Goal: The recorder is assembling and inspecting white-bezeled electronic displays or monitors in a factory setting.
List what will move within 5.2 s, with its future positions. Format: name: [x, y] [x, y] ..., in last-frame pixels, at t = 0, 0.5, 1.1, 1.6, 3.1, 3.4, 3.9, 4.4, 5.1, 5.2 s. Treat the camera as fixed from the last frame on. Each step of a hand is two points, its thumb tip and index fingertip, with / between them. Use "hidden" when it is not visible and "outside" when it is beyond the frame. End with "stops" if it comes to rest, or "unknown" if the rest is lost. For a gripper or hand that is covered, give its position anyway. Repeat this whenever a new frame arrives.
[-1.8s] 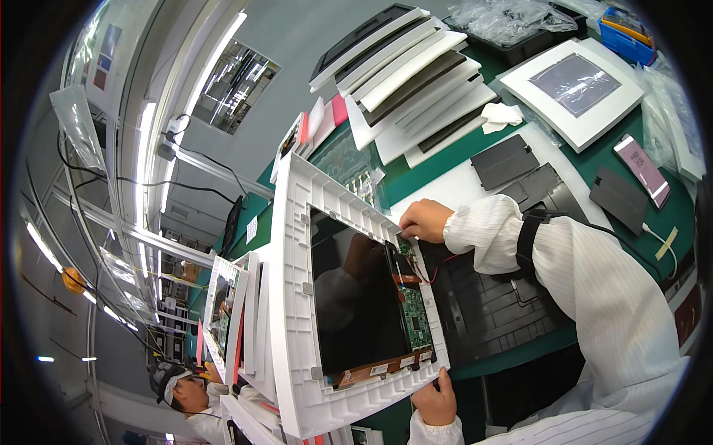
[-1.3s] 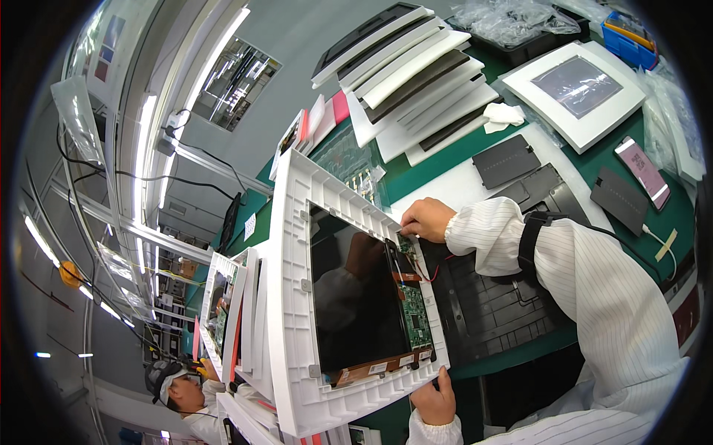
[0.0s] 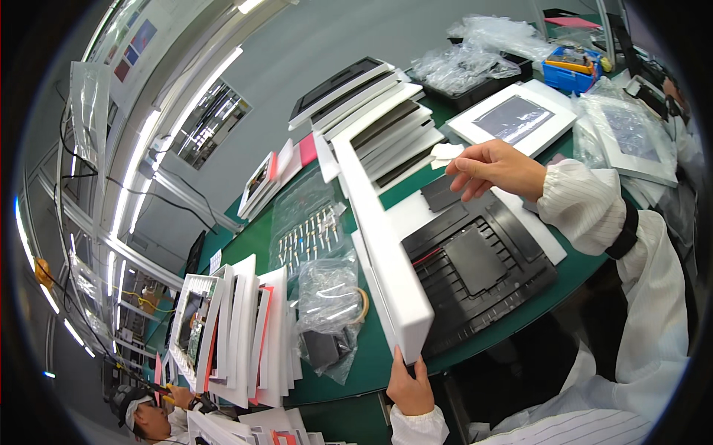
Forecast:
white-bezeled display panel: [379, 228] [459, 258] [458, 255] [451, 266] [466, 267] stops
left hand: [418, 359]/[403, 354] [437, 349]/[415, 340] [422, 343]/[395, 327] [421, 349]/[395, 335] [394, 354]/[378, 345] [364, 334]/[361, 329] [358, 337]/[362, 333] [359, 349]/[364, 345] stops
right hand: [457, 163]/[452, 175] [518, 212]/[518, 223] [526, 245]/[523, 233] [521, 247]/[517, 233] [551, 343]/[543, 364] [584, 279]/[568, 294] [562, 284]/[548, 299] [561, 322]/[556, 361] [587, 303]/[569, 319] [587, 304]/[569, 319]

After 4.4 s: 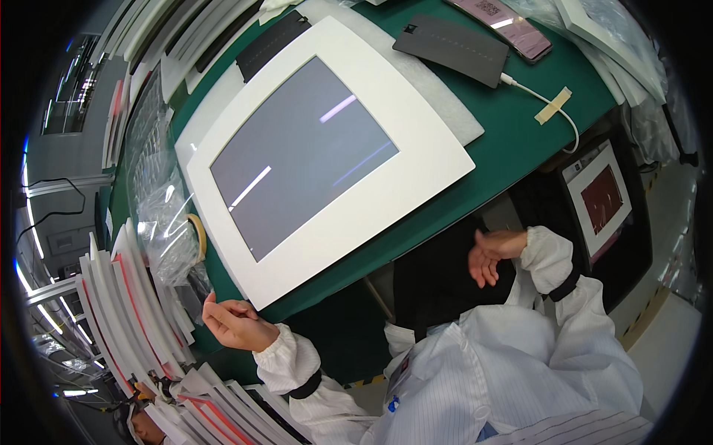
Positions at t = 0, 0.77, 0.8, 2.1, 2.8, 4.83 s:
left hand: [204, 306]/[213, 293] [201, 302]/[209, 291] [201, 303]/[209, 291] [209, 307]/[221, 295] [208, 304]/[220, 292] [218, 296]/[232, 290]
right hand: [478, 217]/[475, 266] [515, 189]/[490, 204] [515, 189]/[490, 204] [508, 182]/[501, 182] [494, 228]/[481, 212] [516, 23]/outside

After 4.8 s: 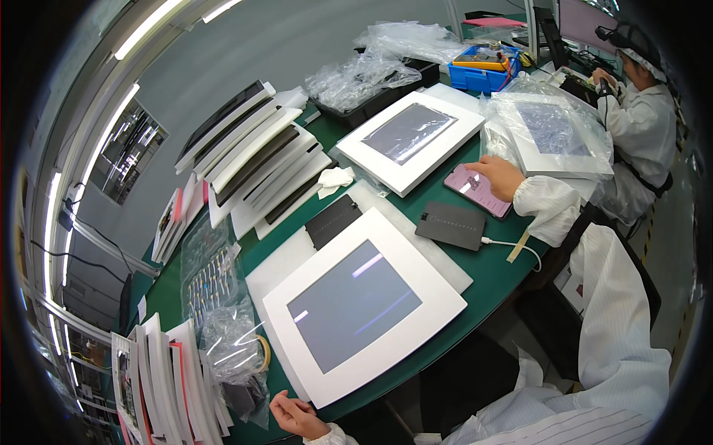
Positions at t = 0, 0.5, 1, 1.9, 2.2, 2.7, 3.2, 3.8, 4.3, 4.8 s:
white-bezeled display panel: [354, 306] [354, 306] [354, 306] [356, 301] [352, 300] [342, 296] [382, 341] [394, 375] [408, 374] [408, 374]
black plastic back cover: hidden hidden hidden hidden hidden hidden [352, 309] [367, 316] stops
flat black battery pack: hidden hidden hidden hidden hidden hidden [344, 283] [373, 294] [363, 307] [365, 302]
left hand: [276, 396]/[287, 394] [276, 397]/[288, 394] [275, 396]/[287, 393] [295, 368]/[285, 359] [296, 344]/[299, 352] [282, 372]/[262, 348] [272, 356]/[265, 339] [278, 355]/[280, 327] [331, 276]/[322, 265] [334, 273]/[326, 263]
right hand: [493, 181]/[467, 168] [494, 180]/[471, 167] [499, 216]/[506, 174] [439, 283]/[444, 265] [436, 288]/[441, 265] [406, 232]/[410, 231] [431, 245]/[419, 241] [442, 271]/[429, 271] [355, 278]/[343, 275] [358, 272]/[347, 271]

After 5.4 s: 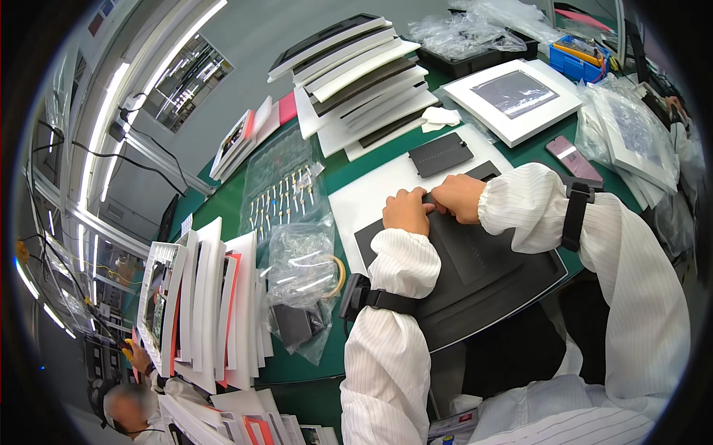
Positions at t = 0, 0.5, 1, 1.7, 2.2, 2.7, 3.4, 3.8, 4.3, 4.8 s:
flat black battery pack: [462, 241] [458, 236] [457, 236] [463, 234] [461, 238] [462, 237] [462, 238] [472, 239] [500, 166] [521, 175]
left hand: [428, 206]/[422, 194] [428, 204]/[422, 193] [428, 204]/[422, 192] [432, 204]/[425, 191] [428, 207]/[421, 194] [428, 206]/[421, 193] [427, 205]/[421, 194] [424, 207]/[417, 194] [482, 183]/[477, 173] [483, 191]/[458, 174]
right hand: [458, 210]/[448, 210] [460, 205]/[446, 208] [465, 206]/[452, 201] [463, 209]/[460, 206] [458, 209]/[456, 205] [459, 214]/[454, 207] [459, 218]/[448, 203] [459, 212]/[453, 201] [542, 153]/[543, 146] [562, 217]/[570, 210]

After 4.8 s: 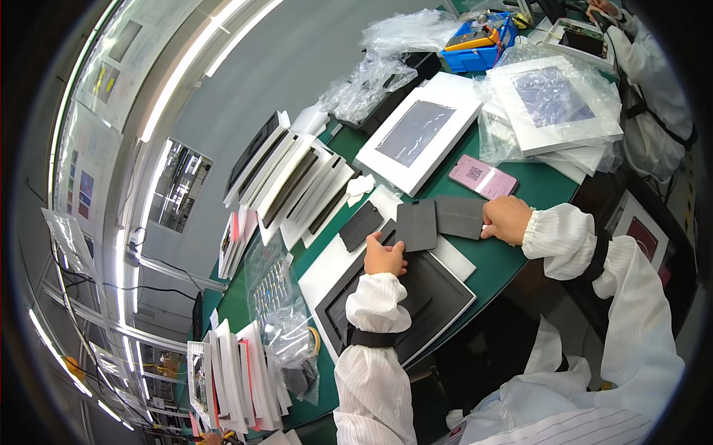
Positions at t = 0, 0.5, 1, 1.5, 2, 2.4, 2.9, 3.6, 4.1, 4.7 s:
flat black battery pack: [416, 226] [435, 195] stops
flat black battery pack: [459, 217] [459, 217] [449, 226] [347, 257] [379, 291] [378, 292] [378, 294] [390, 291] [397, 298] [395, 289]
white charging cable: [496, 230] [501, 228] [515, 229] [497, 235] [508, 237] [508, 237] [508, 237] [508, 237] [508, 237] hidden
left hand: [401, 244]/[380, 235] [412, 230]/[401, 228] [447, 231]/[423, 231] [337, 269]/[307, 262] [371, 299]/[351, 275] [373, 299]/[354, 276] [375, 299]/[356, 275] [386, 302]/[372, 283] [377, 278]/[358, 261] [384, 250]/[366, 234]
right hand: [485, 236]/[495, 223] [484, 230]/[490, 229] [485, 231]/[488, 234] [490, 234]/[488, 226] [414, 279]/[397, 258] [396, 281]/[372, 253] [399, 282]/[372, 255] [397, 285]/[384, 260] [397, 295]/[387, 269] [450, 217]/[445, 185]

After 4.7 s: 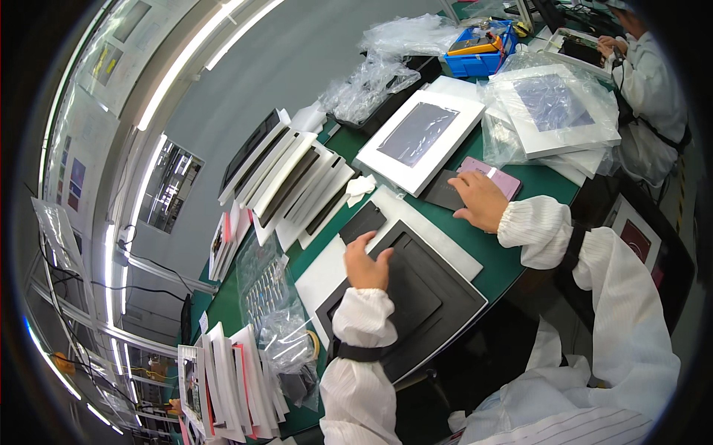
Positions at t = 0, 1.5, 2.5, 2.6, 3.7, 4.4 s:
black plastic back cover: [403, 298] [403, 298] [403, 298] [403, 298] [403, 298] [389, 315]
flat black battery pack: [442, 191] [458, 206] [458, 212] [459, 211] [462, 217] [462, 217]
white charging cable: hidden [503, 223] [498, 225] [499, 225] [525, 226] [525, 226]
left hand: [390, 249]/[372, 233] [453, 216]/[453, 216] [454, 220]/[452, 222] [454, 220]/[452, 221] [392, 345]/[375, 326] [368, 373]/[348, 355]
right hand: [457, 217]/[453, 185] [494, 230]/[496, 225] [491, 229]/[494, 227] [491, 229]/[494, 227] [478, 267]/[479, 254] [462, 273]/[465, 264]

